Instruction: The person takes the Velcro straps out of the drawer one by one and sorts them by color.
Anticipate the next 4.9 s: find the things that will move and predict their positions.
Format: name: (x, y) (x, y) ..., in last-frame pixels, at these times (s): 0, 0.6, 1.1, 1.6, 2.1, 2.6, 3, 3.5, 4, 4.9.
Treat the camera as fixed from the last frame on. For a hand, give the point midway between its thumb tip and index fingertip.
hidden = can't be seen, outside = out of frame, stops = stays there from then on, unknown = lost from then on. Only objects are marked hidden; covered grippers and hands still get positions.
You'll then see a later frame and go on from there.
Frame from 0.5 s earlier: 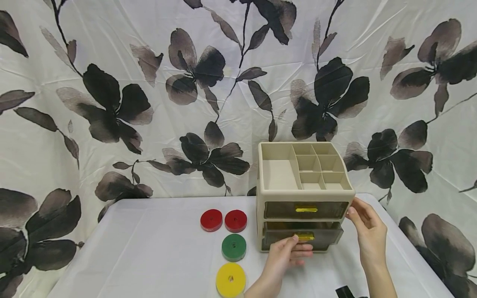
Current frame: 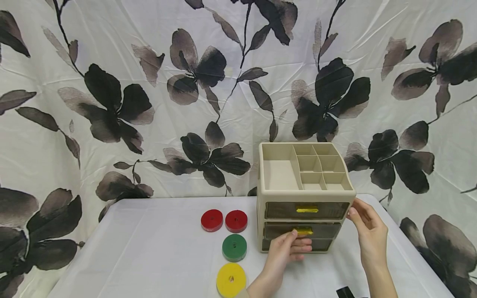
smoky transparent drawer with gold handle: (313, 245) (313, 245) (313, 245) (313, 245) (313, 245) (299, 244) (300, 245) (300, 248) (302, 257) (304, 271)
left hand: (294, 232) (292, 228) (294, 235) (296, 248) (293, 247) (290, 243) (290, 244) (291, 249) (293, 263) (299, 287)

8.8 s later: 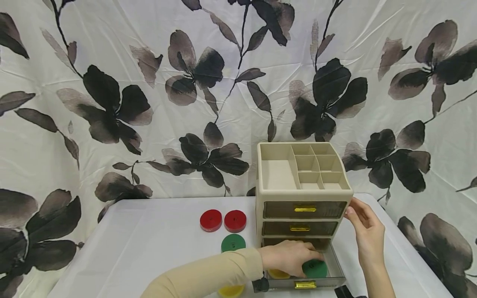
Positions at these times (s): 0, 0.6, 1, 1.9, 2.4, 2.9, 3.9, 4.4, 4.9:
green Velcro strap roll: (315, 267) (313, 266) (313, 266) (306, 261) (297, 257) (284, 257) (222, 244) (207, 244) (205, 243)
left hand: (308, 268) (307, 265) (307, 265) (301, 260) (293, 257) (278, 256) (218, 244) (204, 242) (202, 243)

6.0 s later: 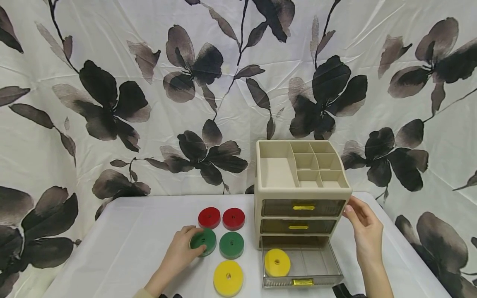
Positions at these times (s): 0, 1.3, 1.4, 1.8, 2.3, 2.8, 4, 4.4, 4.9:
yellow Velcro strap roll: (277, 262) (277, 262) (277, 262) (277, 262) (277, 262) (284, 264) (284, 264) (288, 255) (291, 252)
left hand: (199, 237) (245, 238) (250, 240) (268, 248) (276, 253) (281, 263) (279, 264) (285, 255) (290, 250)

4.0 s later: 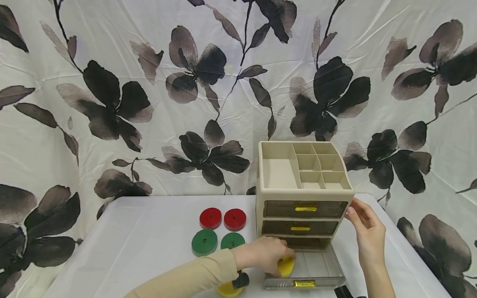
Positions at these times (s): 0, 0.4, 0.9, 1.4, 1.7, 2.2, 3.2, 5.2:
yellow Velcro strap roll: (285, 265) (290, 256) (292, 253) (288, 249) (283, 250) (268, 255) (226, 270) (201, 272)
left hand: (281, 266) (287, 256) (291, 251) (288, 246) (284, 248) (268, 255) (228, 267) (202, 268)

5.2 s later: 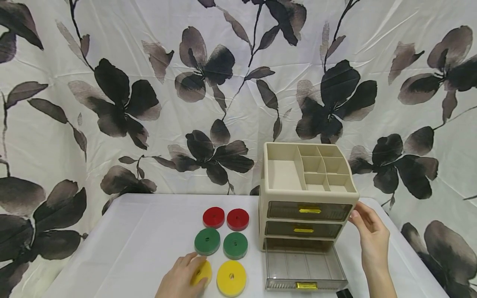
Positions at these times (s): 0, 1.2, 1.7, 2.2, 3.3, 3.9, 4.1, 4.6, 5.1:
smoky transparent drawer with gold handle: (305, 270) (305, 270) (305, 270) (305, 270) (305, 270) (305, 269) (305, 268) (303, 263) (301, 256)
left hand: (202, 268) (247, 282) outside unknown

